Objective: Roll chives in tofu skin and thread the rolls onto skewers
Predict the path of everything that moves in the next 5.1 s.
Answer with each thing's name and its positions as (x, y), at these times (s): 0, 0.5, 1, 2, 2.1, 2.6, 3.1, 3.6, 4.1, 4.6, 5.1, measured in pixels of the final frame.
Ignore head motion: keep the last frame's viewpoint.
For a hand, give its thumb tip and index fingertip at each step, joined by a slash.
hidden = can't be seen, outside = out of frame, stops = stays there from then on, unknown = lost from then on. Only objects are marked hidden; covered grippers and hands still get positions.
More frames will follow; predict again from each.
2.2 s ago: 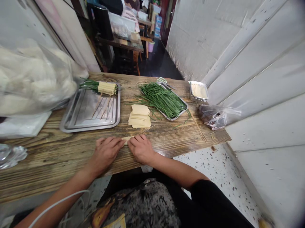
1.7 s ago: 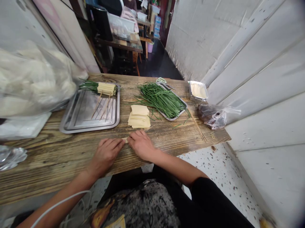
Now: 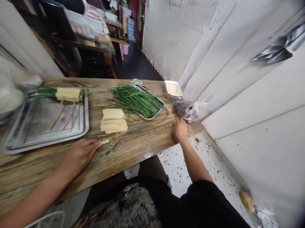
rolled tofu skin with chives: (103, 142) (103, 141) (104, 141) (106, 141) (106, 141) (105, 141) (105, 141) (105, 141) (106, 141) (105, 140) (120, 136)
bamboo skewer: (172, 117) (171, 116) (137, 143) (120, 154) (120, 154) (120, 154) (119, 154) (118, 154) (117, 153) (114, 150) (134, 144)
left hand: (99, 146)/(104, 145) (102, 143)/(104, 143) (101, 144)/(105, 142) (102, 144)/(108, 141) (102, 144)/(108, 141) (101, 144)/(108, 142) (102, 144)/(108, 142) (101, 145)/(108, 143) (101, 145)/(108, 143) (102, 145)/(107, 141) (117, 142)/(120, 135)
right hand: (176, 123)/(176, 124) (179, 120)/(178, 121) (152, 152)/(146, 146) (131, 167)/(127, 161) (130, 167)/(127, 161) (130, 167)/(127, 161) (128, 168)/(125, 163) (126, 166)/(123, 168) (123, 160)/(121, 161) (116, 153)/(117, 153) (134, 146)/(134, 146)

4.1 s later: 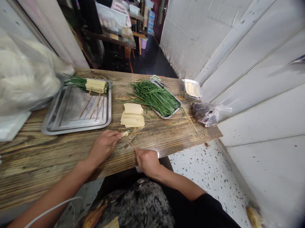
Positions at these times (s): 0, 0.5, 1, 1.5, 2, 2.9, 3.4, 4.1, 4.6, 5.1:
rolled tofu skin with chives: (124, 134) (123, 134) (138, 132) (155, 126) stops
bamboo skewer: (134, 148) (131, 144) (150, 141) (168, 133) hidden hidden hidden (172, 137) stops
flat tofu skin sheet: (133, 108) (133, 108) (133, 108) (133, 108) (132, 109) (129, 102) (123, 118) (118, 143) stops
left hand: (119, 138)/(125, 136) (120, 138)/(124, 135) (134, 137)/(137, 130) (148, 132)/(150, 127) (128, 112)/(129, 112) (125, 100)/(125, 100) (113, 116)/(110, 116) (113, 164)/(121, 150) (110, 166)/(116, 153) (111, 168)/(115, 153)
right hand: (138, 155)/(135, 155) (132, 147)/(132, 147) (149, 143)/(148, 143) (167, 134)/(167, 133) (137, 111)/(137, 112) (133, 98)/(133, 101) (124, 112)/(125, 114) (134, 147)/(133, 145) (174, 107)/(172, 107) (171, 110)/(170, 110)

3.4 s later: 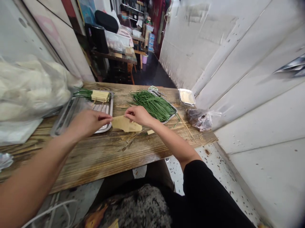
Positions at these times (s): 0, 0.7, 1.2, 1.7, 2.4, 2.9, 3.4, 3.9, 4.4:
flat tofu skin sheet: (122, 123) (116, 147) stops
small bunch of chives: hidden hidden hidden hidden (164, 109) (168, 107) (165, 107) (122, 147) (123, 148)
left hand: (113, 121)/(110, 122) (110, 168)/(119, 154) (108, 171)/(114, 156) (108, 173)/(113, 156) (107, 167)/(116, 157) (110, 167)/(114, 154) (97, 152)/(101, 137) (145, 131)/(136, 143) (135, 135)/(133, 145)
right hand: (124, 117)/(124, 120) (131, 150)/(131, 149) (170, 113)/(168, 114) (167, 116)/(166, 116) (169, 113)/(170, 117) (173, 111)/(173, 112) (170, 110)/(173, 113) (139, 136)/(143, 141) (149, 126)/(140, 111)

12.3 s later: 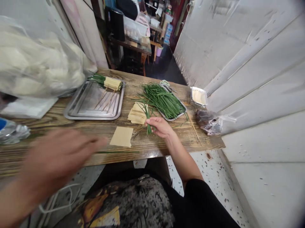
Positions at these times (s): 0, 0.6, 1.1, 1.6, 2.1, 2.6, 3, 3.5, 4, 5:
small bunch of chives: (148, 118) (131, 133) (119, 147) (117, 150) (122, 147) (126, 133) (124, 145) (125, 145) (126, 143) (127, 137)
left hand: (86, 149)/(104, 144) (131, 152)/(135, 147) (118, 153)/(120, 155) (111, 152)/(117, 146) (121, 147)/(127, 142) (108, 165)/(117, 162) (115, 149)/(120, 151) (116, 147)/(127, 145) (114, 143)/(125, 144) (124, 134)/(122, 140)
right hand: (141, 119)/(146, 124) (138, 141)/(140, 145) (127, 152)/(129, 153) (128, 152)/(129, 155) (129, 146)/(130, 149) (133, 138)/(140, 139) (123, 151)/(129, 149) (124, 150)/(127, 150) (125, 149)/(125, 144) (122, 146)/(135, 143)

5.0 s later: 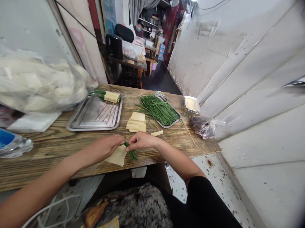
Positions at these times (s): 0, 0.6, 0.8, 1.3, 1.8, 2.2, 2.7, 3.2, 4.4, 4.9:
small bunch of chives: (126, 144) (123, 140) (124, 137) (122, 141) (122, 142) (124, 141) (125, 142) (126, 139) (125, 127) (123, 132)
left hand: (123, 142)/(121, 148) (125, 130)/(126, 137) (127, 132)/(125, 141) (129, 140)/(122, 148) (129, 146)/(125, 150) (129, 143)/(122, 150) (131, 143)/(122, 149) (129, 141)/(122, 146) (111, 127)/(114, 116) unknown
right hand: (121, 154)/(134, 150) (117, 130)/(124, 137) (120, 128)/(123, 134) (121, 143)/(127, 144) (119, 137)/(131, 141) (123, 138)/(132, 139) (127, 142)/(127, 141) (129, 141)/(132, 144) (127, 135)/(129, 140) (131, 134)/(133, 136)

